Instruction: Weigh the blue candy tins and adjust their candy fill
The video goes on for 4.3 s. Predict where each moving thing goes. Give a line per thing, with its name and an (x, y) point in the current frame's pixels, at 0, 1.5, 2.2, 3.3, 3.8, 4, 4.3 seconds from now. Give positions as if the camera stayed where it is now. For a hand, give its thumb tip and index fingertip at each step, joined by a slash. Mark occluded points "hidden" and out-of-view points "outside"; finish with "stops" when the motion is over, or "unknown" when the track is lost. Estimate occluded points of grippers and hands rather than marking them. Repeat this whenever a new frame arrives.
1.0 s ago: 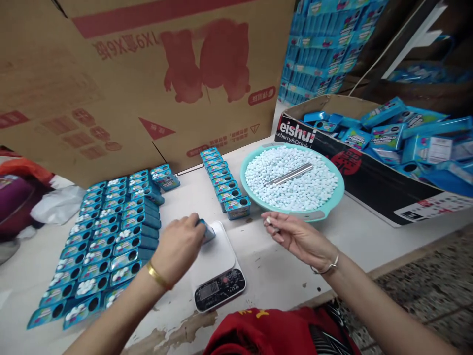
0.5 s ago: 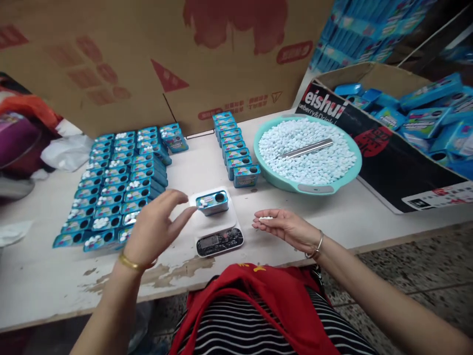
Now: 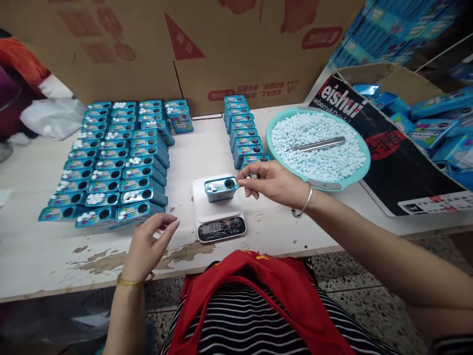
blue candy tin: (221, 188) (230, 184) (221, 187) (221, 187) (225, 183) (261, 170) (257, 167)
handful of white candies: (251, 177) hidden (268, 159) (271, 188) hidden hidden hidden
left hand: (179, 223)/(177, 224) (231, 184)/(229, 187) (185, 204)/(187, 205) (187, 207)/(189, 207) (232, 190)/(230, 172) (261, 176)/(261, 162) (260, 169)/(258, 152)
right hand: (238, 183)/(238, 185) (314, 167)/(309, 166) (266, 157)/(268, 153) (267, 179)/(263, 181) (259, 205)/(258, 205) (264, 204)/(260, 207) (266, 191)/(269, 183)

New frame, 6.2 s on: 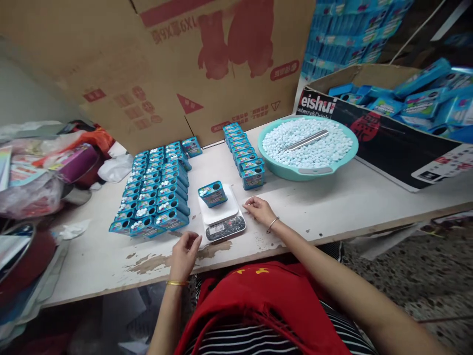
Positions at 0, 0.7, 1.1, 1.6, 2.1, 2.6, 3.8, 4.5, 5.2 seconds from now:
blue candy tin: (213, 194) (213, 194) (211, 191) (208, 185) (208, 185) (210, 188) (211, 192) stops
handful of white candies: hidden hidden hidden hidden (254, 203) (234, 203) (245, 201) (246, 205) (247, 209)
left hand: (202, 236)/(200, 240) (198, 217)/(198, 214) (204, 196)/(206, 190) (210, 199)/(213, 195) (191, 190)/(192, 185) (216, 195)/(211, 182) (214, 195)/(209, 181) (261, 226)/(264, 230) (221, 198)/(217, 181)
right hand: (242, 205)/(248, 207) (214, 185)/(215, 186) (220, 192)/(219, 197) (215, 198)/(209, 200) (252, 195)/(248, 193) (233, 191)/(228, 194) (243, 196)/(236, 194) (257, 217)/(249, 212) (247, 203)/(243, 200)

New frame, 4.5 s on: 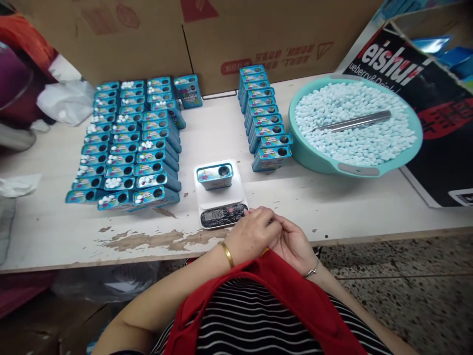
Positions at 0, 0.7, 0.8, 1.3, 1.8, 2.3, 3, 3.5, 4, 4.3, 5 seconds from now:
blue candy tin: (215, 176) (215, 176) (215, 174) (262, 175) (273, 161) stops
blue candy tin: (188, 92) (188, 92) (188, 92) (188, 92) (186, 85) (193, 91) (216, 175) stops
handful of white candies: (260, 200) (260, 205) (266, 203) (293, 199) (289, 202) (291, 205) (286, 222) (265, 197) (232, 160) hidden hidden
left hand: (275, 229)/(274, 231) (230, 187)/(229, 162) (221, 180)/(220, 157) (273, 171)/(282, 152) (183, 76)/(181, 70) (196, 86)/(194, 86) (223, 173)/(212, 160) (188, 214)/(182, 205) (182, 210)/(181, 204) (185, 209)/(184, 203) (189, 207)/(189, 203)
right hand: (269, 215)/(261, 208) (261, 196)/(257, 193) (266, 194)/(262, 191) (294, 189)/(286, 188) (291, 191)/(281, 192) (288, 193)/(281, 194) (283, 211)/(276, 210) (261, 195)/(257, 195) (222, 167)/(217, 168) (221, 170)/(215, 168) (225, 160)/(224, 161)

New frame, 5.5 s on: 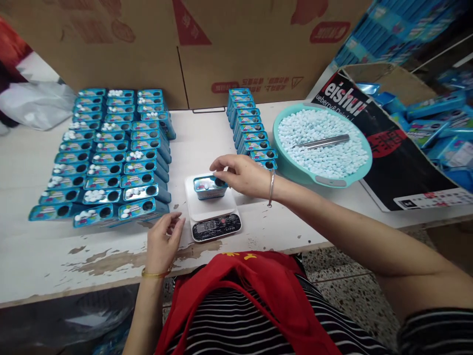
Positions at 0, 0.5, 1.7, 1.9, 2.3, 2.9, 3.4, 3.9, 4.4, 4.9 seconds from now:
blue candy tin: (210, 186) (210, 186) (214, 182) (201, 132) (210, 101) (216, 103) stops
blue candy tin: (142, 210) (142, 210) (142, 210) (142, 210) (142, 211) (142, 211) (199, 191) (212, 185) stops
left hand: (184, 220)/(182, 215) (184, 219)/(183, 213) (215, 191)/(214, 175) (202, 138)/(199, 124) (211, 103)/(212, 94) (153, 217)/(146, 207) (206, 198)/(196, 199) (219, 185)/(216, 173) (178, 231)/(177, 230) (181, 218)/(182, 214)
right hand: (216, 173)/(212, 176) (223, 138)/(218, 153) (325, 161)/(321, 156) (321, 154)/(317, 150) (312, 152)/(314, 148) (305, 163)/(309, 156) (332, 151)/(336, 145) (333, 148)/(339, 142) (275, 165)/(275, 163) (219, 177)/(218, 177)

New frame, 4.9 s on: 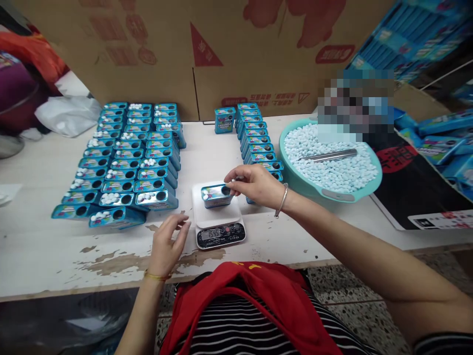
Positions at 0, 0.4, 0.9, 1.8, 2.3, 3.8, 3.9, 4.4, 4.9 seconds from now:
blue candy tin: (217, 195) (217, 195) (216, 170) (226, 125) stops
blue candy tin: (155, 199) (155, 199) (155, 199) (159, 197) (206, 192) (217, 193) (217, 193) (216, 192) (224, 189)
left hand: (188, 223)/(190, 219) (215, 210)/(218, 191) (221, 173)/(217, 164) (169, 198)/(164, 191) (205, 198)/(197, 199) (189, 215)/(190, 214) (192, 213)/(193, 212) (204, 203)/(207, 190) (227, 206)/(229, 188)
right hand: (226, 186)/(225, 186) (238, 186)/(238, 185) (289, 178)/(281, 180) (304, 180)/(315, 172) (327, 167)/(331, 164) (230, 185)/(227, 189) (227, 187)/(223, 189) (224, 183)/(213, 182) (314, 154)/(311, 152)

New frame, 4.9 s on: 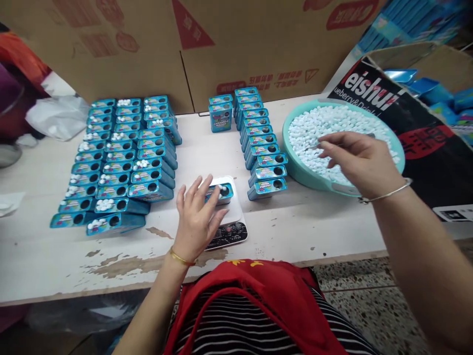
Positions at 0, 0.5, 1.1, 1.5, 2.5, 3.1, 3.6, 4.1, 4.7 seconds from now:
blue candy tin: (220, 193) (220, 193) (220, 193) (220, 193) (223, 207) (215, 194) (215, 196) (215, 196) (220, 202)
handful of white candies: hidden hidden (311, 164) (254, 221) (244, 216) (255, 221) (258, 232) (258, 232) (242, 216)
left hand: (224, 210)/(225, 191) (204, 212)/(211, 196) (186, 196)/(187, 183) (214, 214)/(199, 182) (215, 214)/(223, 202) (219, 208)/(206, 178) (184, 204)/(176, 181) (205, 209)/(192, 178) (211, 213)/(228, 203)
right hand: (322, 147)/(318, 145) (326, 172)/(329, 167) (310, 163)/(310, 157) (253, 209)/(252, 215) (240, 202)/(235, 204) (254, 220)/(249, 213) (258, 228)/(256, 224) (254, 224)/(250, 226) (240, 204)/(232, 208)

